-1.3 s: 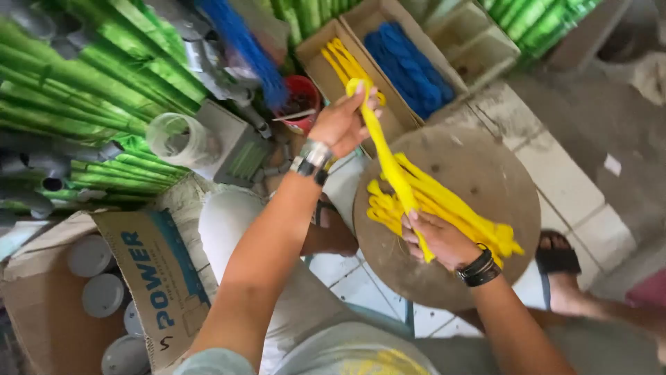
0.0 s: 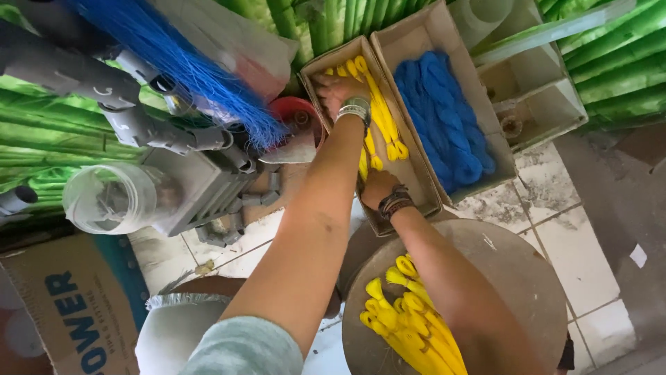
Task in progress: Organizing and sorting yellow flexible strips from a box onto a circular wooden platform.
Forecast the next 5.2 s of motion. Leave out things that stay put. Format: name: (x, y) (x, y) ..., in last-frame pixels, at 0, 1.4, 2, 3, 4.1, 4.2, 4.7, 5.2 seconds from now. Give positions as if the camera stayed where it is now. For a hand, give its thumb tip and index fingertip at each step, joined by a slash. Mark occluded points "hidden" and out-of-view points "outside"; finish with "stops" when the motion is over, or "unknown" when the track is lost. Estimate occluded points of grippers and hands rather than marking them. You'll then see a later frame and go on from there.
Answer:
yellow string bundle: (364, 141) (357, 157) stops
yellow string bundle: hidden (468, 321) (495, 364) outside (407, 253) (392, 210) (350, 146) (346, 145)
left hand: (355, 80)/(316, 82) (418, 261)/(424, 250) (415, 255)/(424, 243) (456, 334)/(475, 322) (402, 103)/(420, 90) (378, 65)/(392, 53) (333, 75)/(316, 50) (328, 89)/(329, 88)
right hand: (367, 186)/(376, 183) (479, 327)/(487, 307) (515, 372)/(516, 341) outside (409, 286)/(402, 265) (400, 248)/(400, 231) (378, 190)/(380, 188) (373, 181)/(375, 185)

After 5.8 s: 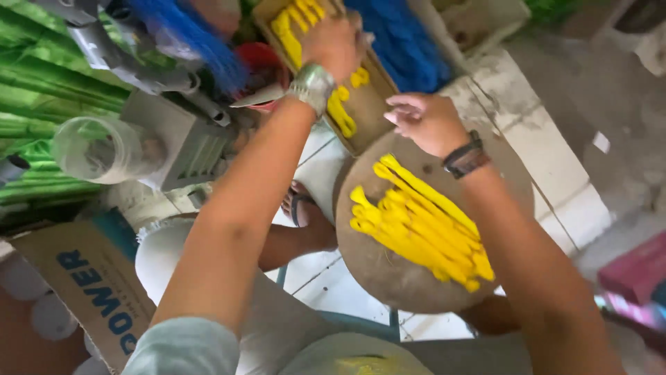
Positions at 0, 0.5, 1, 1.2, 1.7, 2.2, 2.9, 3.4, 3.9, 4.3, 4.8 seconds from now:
yellow string bundle: (432, 195) (432, 195) (429, 193) (436, 193) (442, 197) (470, 182) (469, 170) (349, 84) (316, 79) (319, 84) (310, 87)
left hand: (371, 36)/(355, 32) (379, 173)/(387, 158) (375, 157)/(381, 140) (381, 157)/(384, 146) (396, 156)/(395, 145) (437, 145)/(441, 137) (428, 112)/(420, 106) (300, 6)/outside (293, 33)/(298, 29) (306, 51)/(297, 29) (353, 58)/(347, 56)
right hand: (390, 117)/(388, 104) (481, 211)/(476, 201) (462, 234)/(474, 221) (475, 238)/(483, 221) (485, 223)/(495, 209) (478, 218)/(472, 213) (480, 213)/(492, 196) (376, 151)/(380, 141) (351, 125)/(351, 133) (348, 133)/(352, 133) (361, 122)/(362, 111)

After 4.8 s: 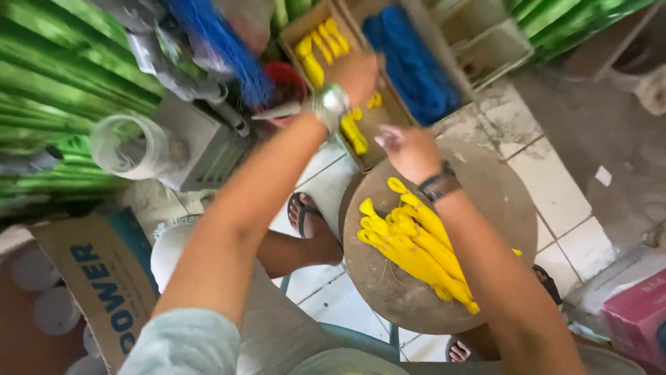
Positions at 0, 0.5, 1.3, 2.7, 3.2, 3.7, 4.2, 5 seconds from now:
yellow string bundle: hidden hidden hidden (447, 197) (381, 103) (334, 87) (341, 97) (341, 98)
left hand: (374, 81)/(369, 79) (390, 195)/(389, 178) (360, 200)/(364, 176) (406, 129)/(422, 112) (353, 28)/outside (310, 32)/(324, 25) (322, 57)/(325, 64) (369, 57)/(364, 49)
right hand: (378, 139)/(380, 129) (444, 225)/(447, 210) (471, 239)/(486, 225) (449, 230)/(443, 216) (404, 167)/(411, 150) (356, 130)/(363, 126) (362, 142)/(363, 140) (363, 132)/(372, 133)

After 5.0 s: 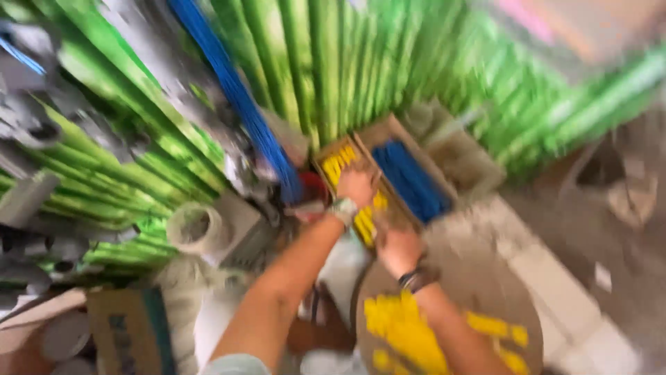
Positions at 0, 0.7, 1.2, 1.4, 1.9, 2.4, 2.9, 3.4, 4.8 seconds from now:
yellow string bundle: (393, 366) outside outside (430, 345) (421, 309) (392, 248) (360, 187) (356, 187) (360, 176)
left hand: (379, 176)/(375, 170) (385, 358)/(392, 341) (383, 355)/(389, 339) (393, 324)/(393, 307) (401, 278)/(401, 280) (381, 215)/(374, 203) (346, 158)/(341, 151) (336, 175)/(334, 181) (393, 218)/(395, 213)
right hand: (375, 232)/(383, 233) outside outside outside/(446, 351) (436, 348)/(440, 329) (396, 280)/(406, 266) (378, 221)/(381, 228) (372, 213)/(372, 218) (396, 248)/(398, 232)

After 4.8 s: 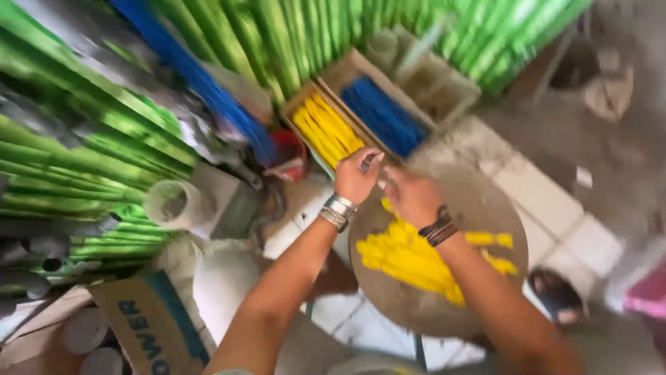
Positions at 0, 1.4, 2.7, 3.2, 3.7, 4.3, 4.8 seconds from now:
yellow string bundle: hidden (458, 233) (339, 116) (331, 124) (335, 132) (334, 131) (329, 122)
left hand: (379, 156)/(380, 151) (405, 224)/(406, 216) (320, 86)/(312, 79) (316, 99)/(307, 98) (317, 115)/(302, 112) (324, 109)/(322, 108) (368, 139)/(363, 121)
right hand: (387, 185)/(386, 169) (506, 251)/(505, 233) (362, 155)/(357, 154) (351, 148)/(352, 162) (350, 161)/(353, 159) (345, 157)/(341, 146) (386, 169)/(384, 143)

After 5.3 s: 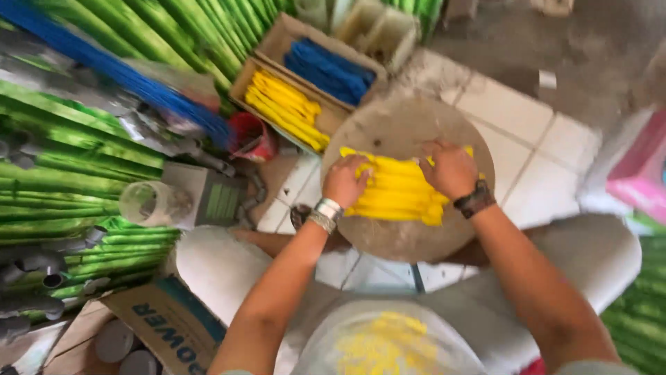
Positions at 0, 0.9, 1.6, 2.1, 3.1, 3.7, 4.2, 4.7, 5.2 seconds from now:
yellow string bundle: hidden (410, 170) (402, 135) (389, 133) (360, 137) (300, 102) (301, 117) (299, 111) (294, 108)
left hand: (368, 171)/(368, 159) (370, 167)/(367, 158) (356, 123)/(349, 125) (348, 107)/(335, 109) (328, 109)/(334, 93) (274, 78)/(273, 74) (279, 102)/(280, 104) (273, 103)/(277, 106) (271, 99)/(273, 109)
right hand: (416, 160)/(427, 156) (462, 180)/(462, 170) (455, 151)/(452, 130) (431, 158)/(430, 142) (382, 181)/(386, 168) (321, 137)/(336, 141) (327, 133)/(329, 133) (320, 131)/(319, 124) (318, 130)/(320, 123)

